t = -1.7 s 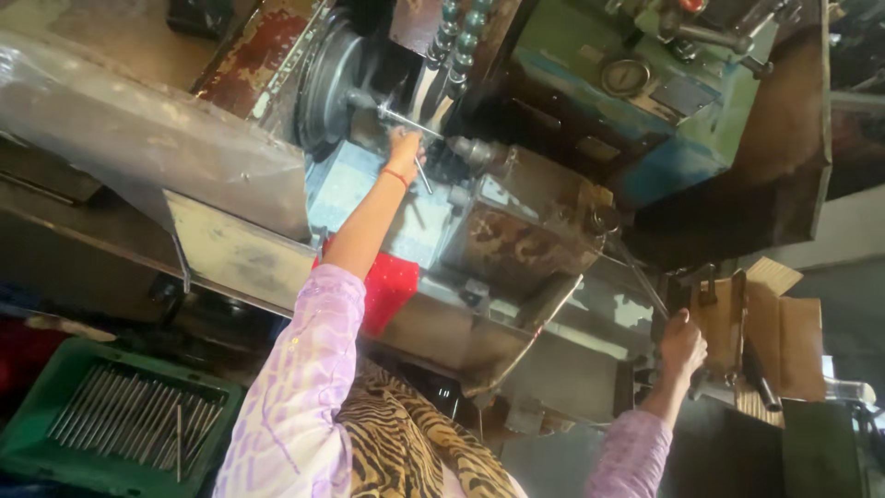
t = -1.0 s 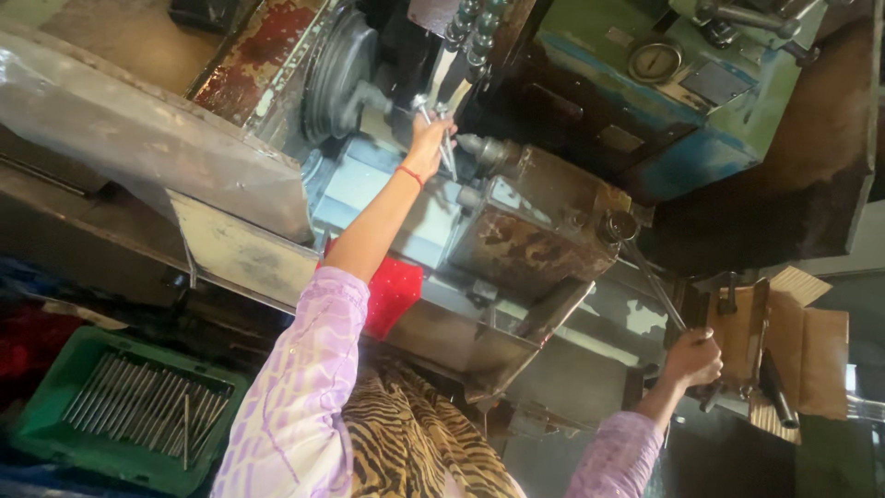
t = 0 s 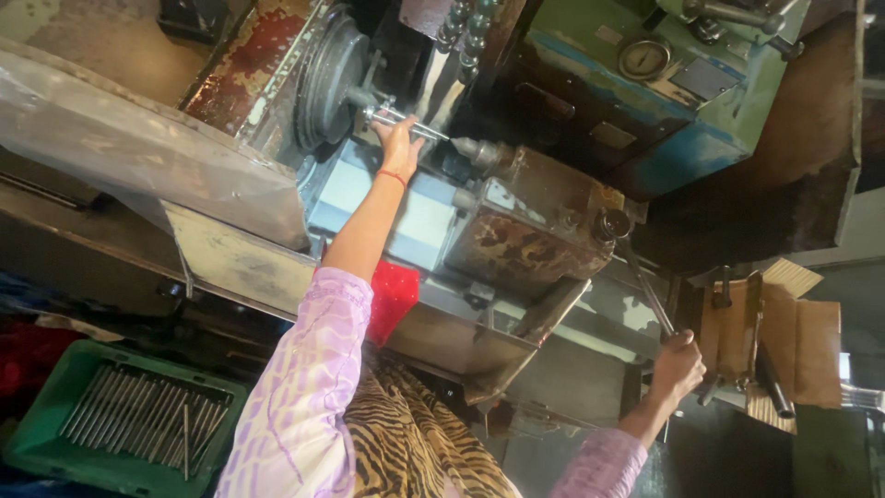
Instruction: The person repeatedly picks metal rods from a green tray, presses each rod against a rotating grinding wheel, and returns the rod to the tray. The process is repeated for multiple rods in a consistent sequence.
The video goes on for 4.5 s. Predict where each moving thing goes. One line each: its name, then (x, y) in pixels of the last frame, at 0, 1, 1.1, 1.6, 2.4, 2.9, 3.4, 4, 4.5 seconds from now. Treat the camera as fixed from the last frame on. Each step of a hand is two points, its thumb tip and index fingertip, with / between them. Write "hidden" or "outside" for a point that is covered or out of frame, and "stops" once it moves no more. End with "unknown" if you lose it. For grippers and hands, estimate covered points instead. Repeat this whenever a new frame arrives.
long metal tailstock lever: (647, 290) (656, 334) stops
steel rod: (404, 127) (247, 303) (217, 330) (160, 443) outside outside outside outside (134, 478)
steel rod: (418, 126) (407, 141) (407, 141) (407, 141) hidden hidden hidden hidden hidden
metal ring clamp with screw: (371, 115) (250, 301) (217, 328) (110, 456) outside outside outside (121, 474) (133, 478)
metal ring clamp with screw: (387, 108) (355, 141) (355, 141) hidden hidden hidden hidden hidden hidden
small metal gauge block: hidden hidden hidden (282, 429) outside outside outside (451, 362) (425, 391)
left hand: (418, 106)/(384, 90) (279, 303)/(272, 316) (245, 326)/(232, 342) (87, 438)/(85, 405) outside/(67, 486) outside (79, 488)/(85, 474) (146, 459)/(144, 472) (158, 459)/(150, 485)
right hand: (690, 322)/(685, 333) (559, 387)/(556, 384) (505, 341)/(520, 340) (290, 409)/(284, 402) outside outside outside (438, 335)/(457, 339) (239, 458)/(238, 460)

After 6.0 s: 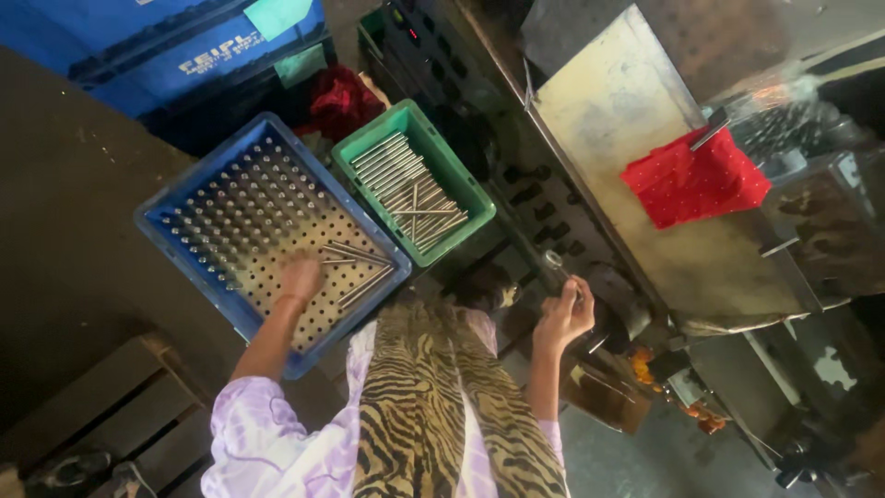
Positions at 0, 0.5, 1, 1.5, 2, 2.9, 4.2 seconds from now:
steel rod: hidden (342, 251) (499, 217) (525, 252) (517, 244) (667, 239) (798, 101)
metal ring clamp with screw: (556, 264) (532, 248) (525, 210) (530, 251) (567, 223) (731, 222) (800, 59)
left hand: (330, 257)/(326, 249) (351, 256)/(347, 256) (511, 226)/(517, 190) (529, 268)/(542, 244) (581, 235)/(572, 233) (741, 238)/(734, 232) (845, 54)/(829, 41)
right hand: (571, 280)/(571, 275) (546, 263)/(547, 257) (549, 235)/(544, 224) (558, 250)/(540, 262) (573, 249)/(579, 253) (709, 280)/(710, 278) outside

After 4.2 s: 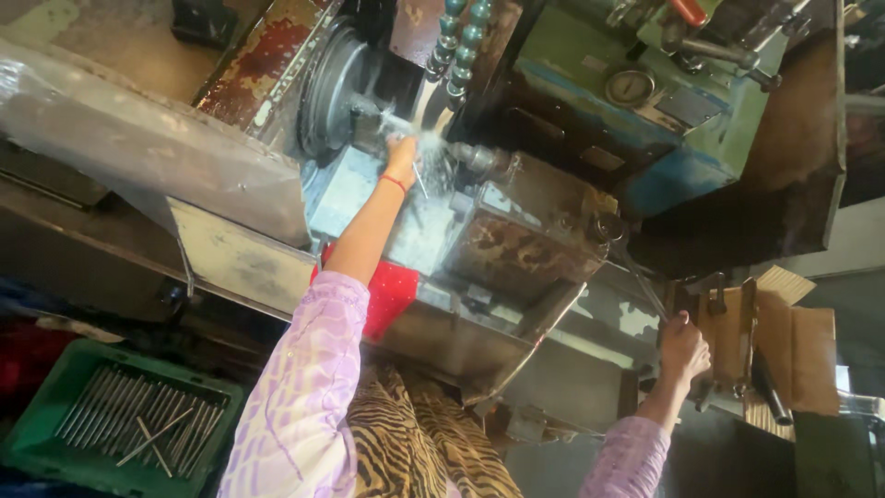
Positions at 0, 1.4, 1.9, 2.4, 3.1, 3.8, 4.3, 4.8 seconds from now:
long metal tailstock lever: (644, 284) (643, 282) (643, 281) (654, 300) (650, 313) (650, 313) hidden hidden
steel rod: (415, 133) (437, 139) (406, 140) (402, 136) (276, 271) (85, 452) outside (133, 475)
steel rod: (418, 172) (445, 135) (414, 136) (419, 130) (410, 145) (410, 145) hidden hidden
metal ring clamp with screw: (396, 136) (425, 108) (386, 118) (390, 115) (341, 145) hidden hidden hidden
metal ring clamp with screw: (386, 122) (412, 110) (376, 124) (372, 121) (279, 269) (79, 456) outside (195, 405)
left hand: (423, 118)/(409, 109) (452, 119)/(430, 96) (421, 119)/(389, 102) (407, 96)/(390, 96) (304, 272)/(294, 270) (112, 422)/(121, 444) (47, 470)/(70, 487) (145, 449)/(142, 444)
right hand: (685, 299)/(681, 322) (695, 302)/(683, 324) (693, 303)/(684, 322) (698, 334)/(685, 336) (510, 434)/(494, 432) (128, 432)/(130, 449) (70, 481)/(77, 464) (225, 422)/(232, 408)

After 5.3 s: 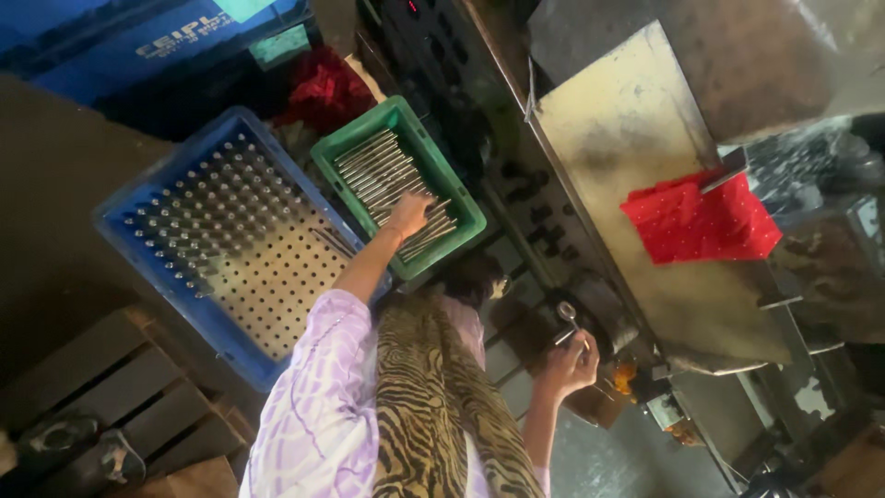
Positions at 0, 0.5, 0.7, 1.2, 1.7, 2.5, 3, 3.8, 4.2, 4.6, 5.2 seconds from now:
steel rod: hidden hidden hidden hidden hidden hidden hidden (335, 295) (477, 245) (509, 262) (512, 271)
metal ring clamp with screw: (567, 314) (543, 298) (545, 304) (541, 311) (536, 305) (520, 312) (520, 322) (501, 289) (504, 253) (521, 261) (512, 266)
left hand: (431, 205)/(442, 188) (441, 194)/(451, 181) (430, 168)/(433, 163) (405, 137)/(404, 141) (442, 210)/(441, 207) (405, 210)/(406, 193) (401, 211)/(401, 209) (343, 282)/(334, 286) (477, 255)/(489, 230) (522, 277)/(524, 252) (518, 297)/(524, 269)
right hand: (581, 334)/(578, 331) (555, 319)/(555, 316) (554, 323)/(555, 320) (548, 331)/(551, 327) (543, 325)/(546, 321) (531, 330)/(536, 325) (531, 340)/(536, 333) (512, 310)/(515, 302) (527, 288)/(524, 274) (545, 297)/(543, 283) (537, 304)/(519, 310)

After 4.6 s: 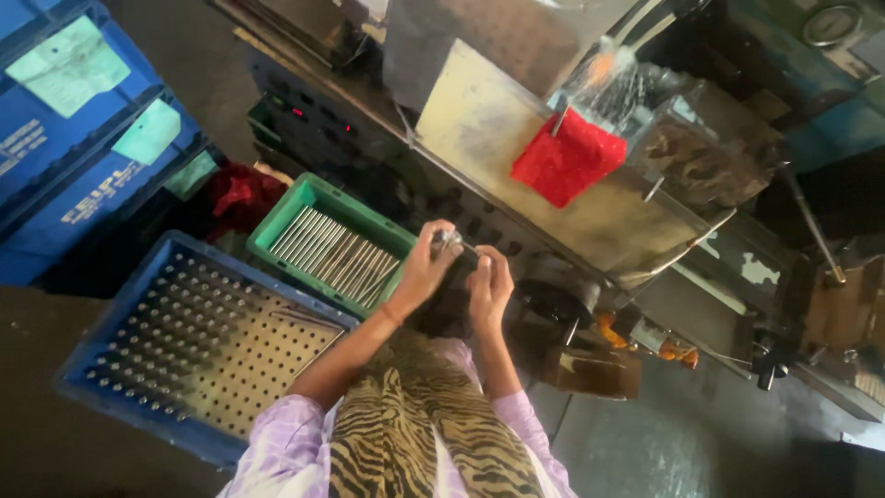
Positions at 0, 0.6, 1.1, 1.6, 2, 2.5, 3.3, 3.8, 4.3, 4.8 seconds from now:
long metal tailstock lever: (814, 225) (814, 225) (814, 225) (814, 225) (814, 225) (814, 225) (793, 225) (801, 221) stops
steel rod: hidden hidden hidden hidden hidden hidden (624, 42) (633, 66) (610, 55) (607, 40)
steel rod: (441, 242) (444, 248) (467, 260) (482, 253) (532, 227) (632, 183) (605, 81) (628, 66) (610, 61) (617, 48)
metal ring clamp with screw: hidden hidden hidden hidden hidden hidden (603, 26) (623, 34) (593, 36) (588, 28)
metal ring clamp with screw: (451, 238) (447, 248) (493, 221) (511, 226) (536, 229) (642, 180) (601, 49) (627, 39) (595, 41) (596, 30)
left hand: (457, 249)/(450, 230) (462, 266)/(455, 240) (510, 227)/(505, 229) (535, 233)/(526, 233) (561, 239)/(552, 228) (669, 183)/(669, 175) (641, 25)/(625, 19) (658, 30)/(643, 27) (631, 31)/(608, 23) (634, 17)/(607, 9)
right hand: (484, 258)/(479, 249) (487, 274)/(475, 286) (526, 249)/(530, 246) (531, 249)/(542, 245) (553, 259)/(564, 252) (641, 221)/(649, 213) (842, 239)/(824, 261) (856, 237)/(835, 256) (864, 236)/(837, 250) (838, 244)/(831, 261)

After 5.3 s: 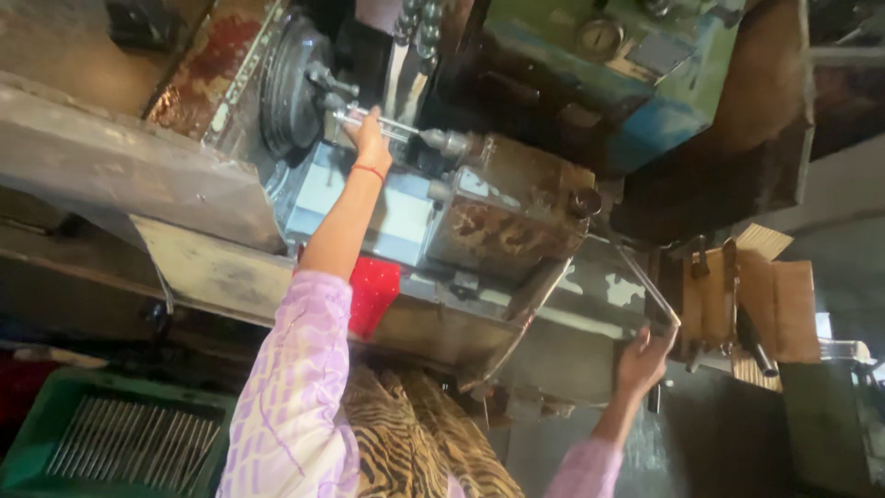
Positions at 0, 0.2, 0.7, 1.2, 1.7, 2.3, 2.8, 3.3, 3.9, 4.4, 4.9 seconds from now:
steel rod: (373, 130) (379, 114) (271, 272) (190, 397) (180, 460) outside outside (67, 480) (108, 482) outside outside
metal ring clamp with screw: (340, 116) (341, 74) (273, 268) (149, 397) (136, 477) outside outside outside (115, 477) outside outside
small metal gauge block: hidden hidden hidden (414, 294) (168, 484) outside outside (313, 464) (385, 377) (384, 384) (384, 384)
left hand: (377, 94)/(353, 93) (368, 68)/(365, 88) (302, 270)/(289, 297) (127, 374)/(119, 353) (113, 440)/(114, 426) (118, 497)/outside (125, 492)/outside outside/(16, 493) (133, 470)/(130, 474) (122, 478)/outside outside
right hand: (644, 328)/(672, 320) (582, 388)/(574, 396) (543, 385)/(540, 390) (416, 282)/(426, 283) (181, 447)/(195, 438) (205, 461)/(220, 464) (187, 487)/(206, 485) (338, 416)/(345, 409) (373, 338)/(379, 331) (179, 467)/(180, 481) outside/(118, 476)

